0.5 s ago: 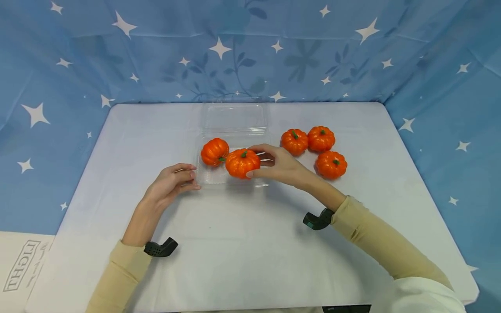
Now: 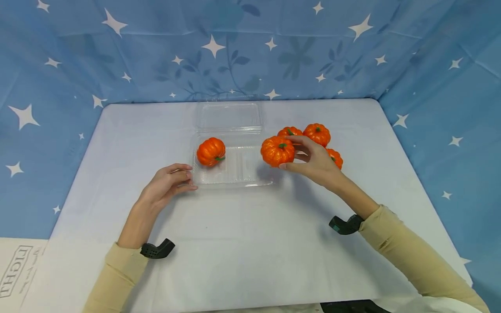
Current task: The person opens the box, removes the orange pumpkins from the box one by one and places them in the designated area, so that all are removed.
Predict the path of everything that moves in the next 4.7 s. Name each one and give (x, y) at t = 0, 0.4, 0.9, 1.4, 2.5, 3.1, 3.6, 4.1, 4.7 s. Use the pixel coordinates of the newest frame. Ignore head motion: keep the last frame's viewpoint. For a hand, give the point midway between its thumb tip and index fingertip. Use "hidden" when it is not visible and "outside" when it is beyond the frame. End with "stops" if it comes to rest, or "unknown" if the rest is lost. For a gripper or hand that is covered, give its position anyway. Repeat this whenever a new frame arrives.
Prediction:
small orange pumpkin: (277, 151) (293, 157) (298, 159) stops
right hand: (287, 151) (303, 159) (308, 161) (308, 161) (273, 144) (234, 142) (218, 146) (209, 148) (209, 155)

